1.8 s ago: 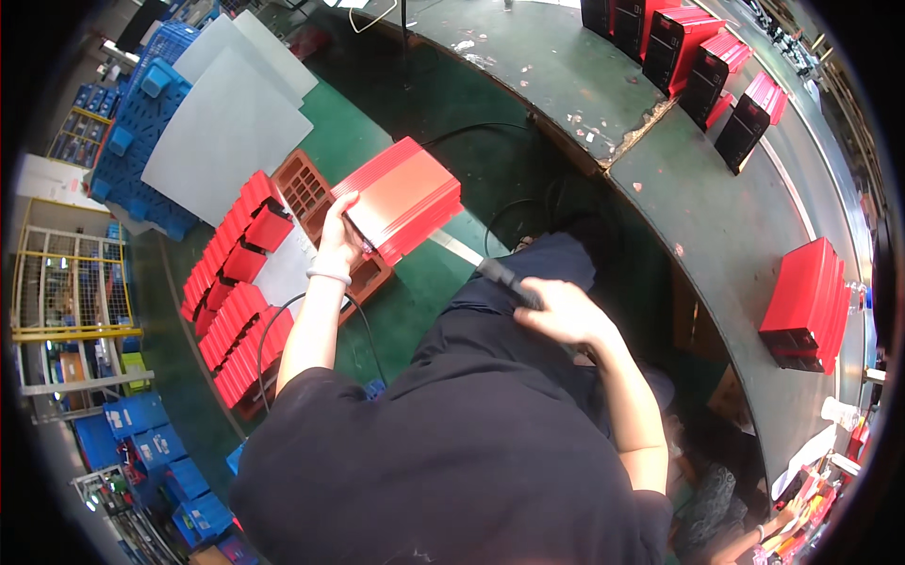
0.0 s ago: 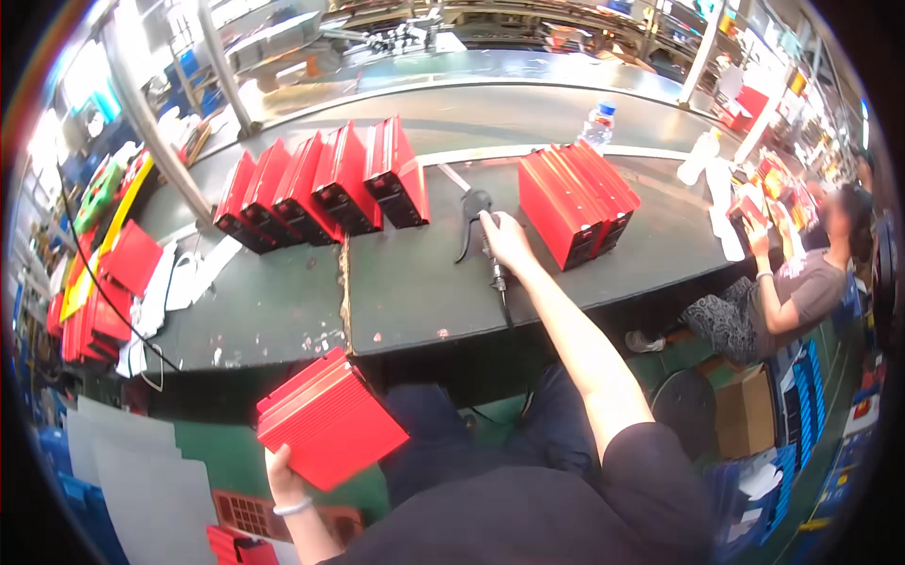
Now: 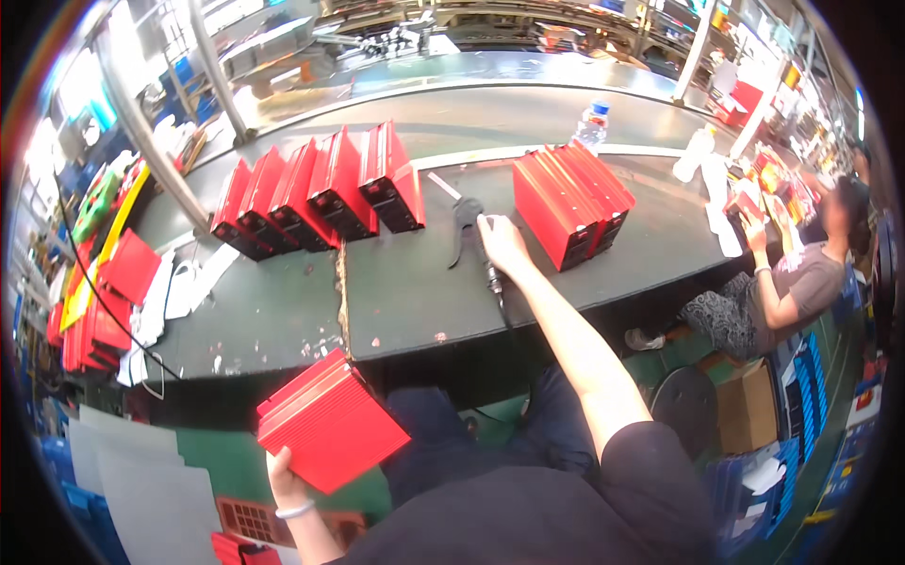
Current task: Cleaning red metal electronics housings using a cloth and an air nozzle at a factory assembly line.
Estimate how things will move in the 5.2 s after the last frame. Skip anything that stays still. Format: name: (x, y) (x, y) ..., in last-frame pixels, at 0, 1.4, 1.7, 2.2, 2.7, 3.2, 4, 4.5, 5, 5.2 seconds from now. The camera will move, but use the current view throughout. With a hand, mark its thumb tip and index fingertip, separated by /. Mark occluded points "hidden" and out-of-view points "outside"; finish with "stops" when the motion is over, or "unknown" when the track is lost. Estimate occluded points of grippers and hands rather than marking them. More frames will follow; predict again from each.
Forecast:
red metal housing: (332, 424) (458, 295) (491, 274) (541, 224) (518, 225) (505, 222) (587, 212) (631, 194) (647, 197) (647, 197)
group of red metal housings: (573, 205) (573, 205) (573, 205) (573, 205) (573, 205) (573, 205) (632, 204) (671, 192) (679, 190) (679, 190)
dark grey cloth: hidden (539, 331) (562, 329) (573, 290) hidden hidden hidden hidden hidden hidden
left hand: (282, 449)/(279, 416) (392, 307)/(405, 265) (430, 270)/(443, 233) (470, 212)/(467, 208) (490, 273)/(487, 262) (490, 219)/(487, 214) (568, 201)/(568, 207) (625, 183)/(620, 184) (583, 358)/(589, 349) (531, 390)/(533, 402)
right hand: (479, 216)/(483, 223) (531, 294)/(510, 295) (548, 312)/(538, 279) (537, 284)/(572, 256) (513, 275)/(554, 250) (615, 229)/(628, 222) (653, 223)/(650, 218) (692, 201)/(682, 203) (661, 313)/(647, 322) (640, 348)/(633, 358)

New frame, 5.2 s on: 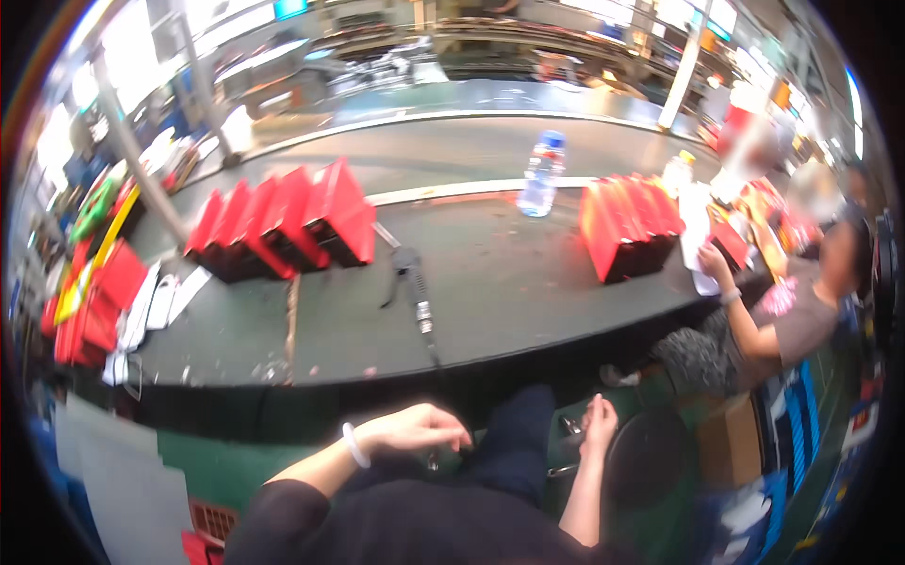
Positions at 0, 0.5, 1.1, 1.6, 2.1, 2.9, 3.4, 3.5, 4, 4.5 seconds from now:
red metal housing: (341, 213) (341, 213) (358, 209) (367, 398) (334, 429) (272, 443) (284, 455) (290, 455) (299, 468) (301, 466)
black air blow gun: (410, 271) (410, 271) (410, 271) (410, 271) (410, 271) (387, 258) (354, 479) (371, 485) (365, 432) (364, 440)
dark grey cloth: hidden hidden hidden (449, 399) (403, 424) (420, 332) (429, 389) (430, 399) (438, 448) (437, 447)
left hand: (459, 430)/(465, 442) (393, 422)/(406, 415) (298, 407)/(304, 387) (287, 396)/(290, 340) (294, 457)/(292, 412) (250, 475)/(232, 428) (285, 476)/(262, 459) (292, 476)/(273, 463) (304, 490)/(282, 479) (306, 487)/(283, 475)
right hand: (598, 390)/(590, 400) (337, 214)/(362, 200) (382, 172)/(378, 193) (384, 326)/(397, 358) (333, 376)/(348, 400) (406, 296)/(408, 280) (383, 495)/(389, 484) (399, 493)/(410, 480) (382, 456)/(405, 453) (384, 457)/(404, 456)

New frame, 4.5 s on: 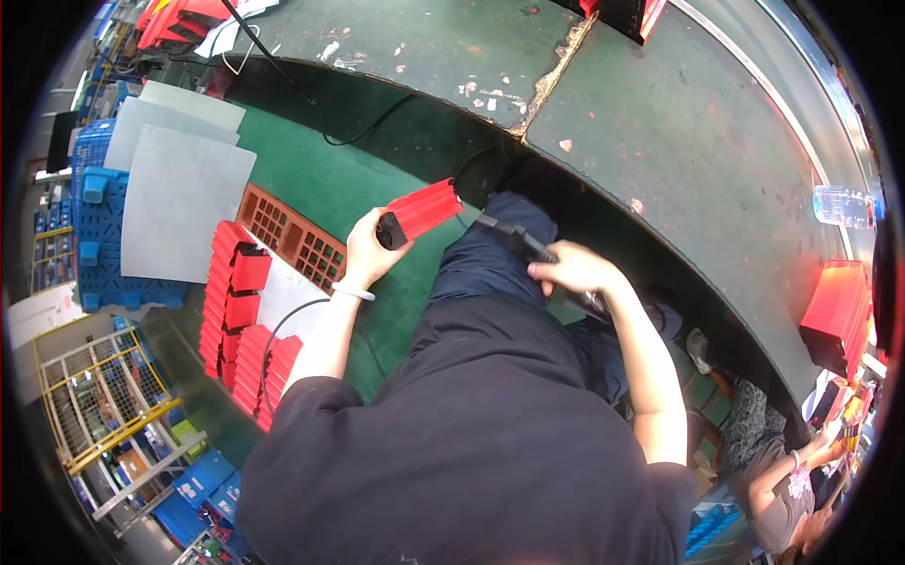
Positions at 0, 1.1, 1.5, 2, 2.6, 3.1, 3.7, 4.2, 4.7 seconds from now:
red metal housing: (420, 213) (417, 211) (420, 212) (383, 208) (383, 220) (391, 217) (392, 222) (403, 213) (406, 216)
black air blow gun: (523, 239) (499, 240) (499, 242) (489, 271) (482, 250) (490, 252) (488, 249) (499, 238) (493, 239)
dark grey cloth: (588, 307) (575, 298) (566, 302) hidden hidden hidden hidden (564, 299) (558, 297)
left hand: (410, 240)/(391, 213) (409, 241)/(389, 215) (414, 240)/(392, 215) (346, 205)/(359, 207) (343, 219)/(356, 222) (351, 213)/(367, 216) (356, 215)/(370, 218) (383, 214)/(375, 206) (396, 223)/(384, 207)
right hand: (531, 272)/(547, 284) (509, 268)/(521, 280) (506, 278)/(523, 291) (520, 299)/(526, 290) (510, 277)/(517, 270) (518, 287)/(523, 279) (516, 272)/(522, 266) (513, 276)/(526, 276) (505, 267)/(517, 270)

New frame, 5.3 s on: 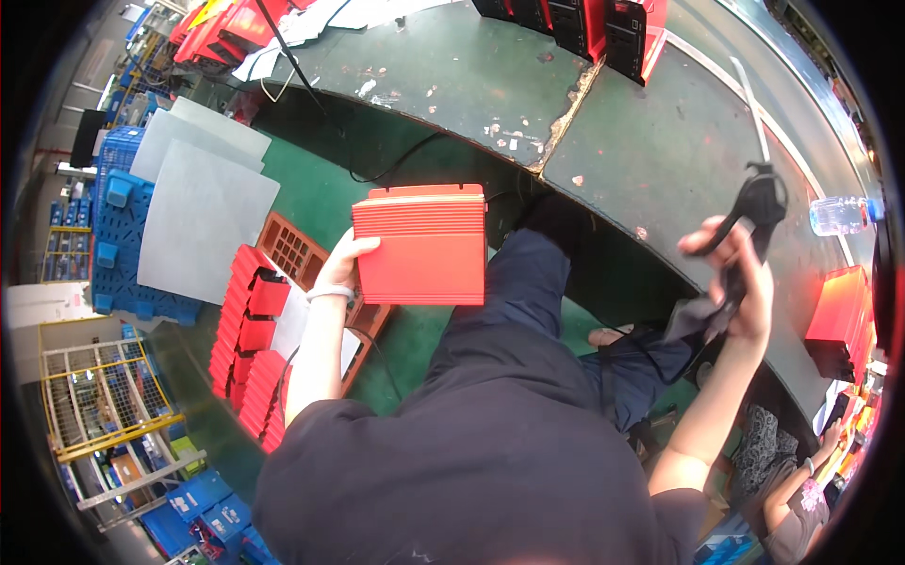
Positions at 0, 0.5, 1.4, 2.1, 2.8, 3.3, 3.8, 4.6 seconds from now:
red metal housing: (420, 246) (476, 208) (543, 188) (537, 178) (545, 170) (569, 159) (563, 168) (583, 181)
black air blow gun: (756, 209) (734, 183) stops
dark grey cloth: (699, 316) (753, 255) (726, 321) (685, 334) (649, 284) (660, 249) (740, 303) (681, 304)
left hand: (378, 240)/(388, 215) (401, 198)/(437, 189) (456, 153)/(509, 130) (444, 150)/(491, 129) (463, 150)/(508, 128) (503, 153)/(531, 133) (471, 146)/(520, 131) (505, 168)/(550, 138)
right hand: (740, 237)/(708, 229) (765, 195)/(770, 197) (713, 313)/(744, 302) (694, 315)/(693, 316) (626, 314)/(645, 291) (629, 288)/(645, 259) (748, 294)/(750, 281) (676, 311)/(685, 292)

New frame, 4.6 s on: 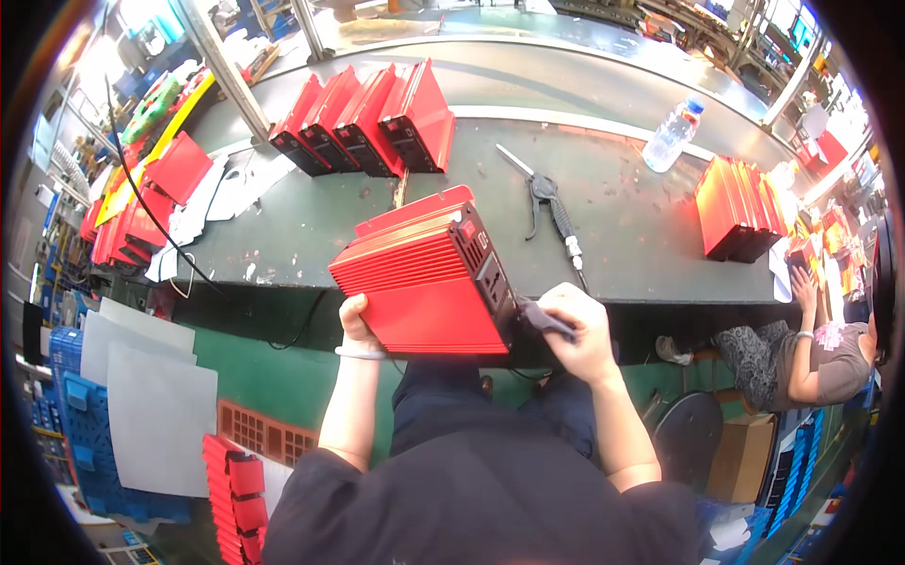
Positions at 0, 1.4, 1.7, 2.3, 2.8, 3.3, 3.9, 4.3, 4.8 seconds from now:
red metal housing: (423, 277) (458, 251) (476, 237) (468, 241) (472, 243) (474, 241) (471, 244) (475, 235) (473, 244)
dark grey cloth: (543, 319) (491, 193) (353, 305) (429, 235) (412, 195) (596, 183) (516, 220) (442, 262) (596, 184)
left hand: (359, 299)/(386, 258) (464, 278)/(439, 237) (442, 303)/(426, 255) (464, 283)/(433, 244) (460, 282)/(438, 245) (456, 284)/(435, 250) (458, 285)/(435, 246) (454, 291)/(435, 250) (458, 284)/(435, 248)
right hand: (546, 327)/(538, 308) (474, 223)/(491, 222) (381, 344)/(372, 338) (442, 244)/(410, 232) (437, 153)/(433, 142) (572, 183)/(574, 183) (506, 242)/(514, 232) (434, 298)/(432, 280) (592, 192)/(590, 178)

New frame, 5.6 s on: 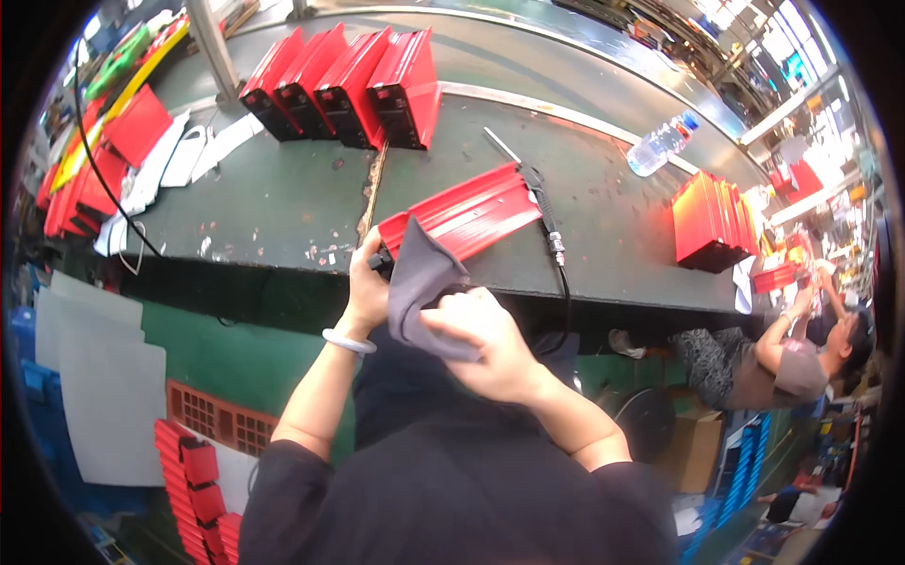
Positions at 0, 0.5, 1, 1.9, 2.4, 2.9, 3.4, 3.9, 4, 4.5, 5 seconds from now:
red metal housing: (457, 218) (421, 188) (429, 174) (434, 182) (434, 195) (442, 190) (433, 186) (425, 182) (424, 189) (431, 189) (423, 190)
dark grey cloth: (424, 290) (621, 221) (536, 173) (528, 225) (523, 237) (573, 211) (568, 213) (559, 232) (537, 252) (554, 237) (529, 265)
left hand: (426, 268)/(405, 224) (338, 201)/(379, 186) (356, 190)/(401, 176) (357, 207)/(398, 184) (362, 221)/(395, 199) (359, 209)/(404, 187) unknown
right hand: (438, 347)/(428, 328) (640, 207)/(627, 201) (536, 206)/(531, 179) (530, 187)/(551, 158) (528, 213)/(533, 172) (594, 204)/(575, 218) (570, 208)/(577, 210) (579, 213)/(576, 216) (573, 220)/(571, 230) (602, 219)/(579, 211) (548, 252)/(546, 231)

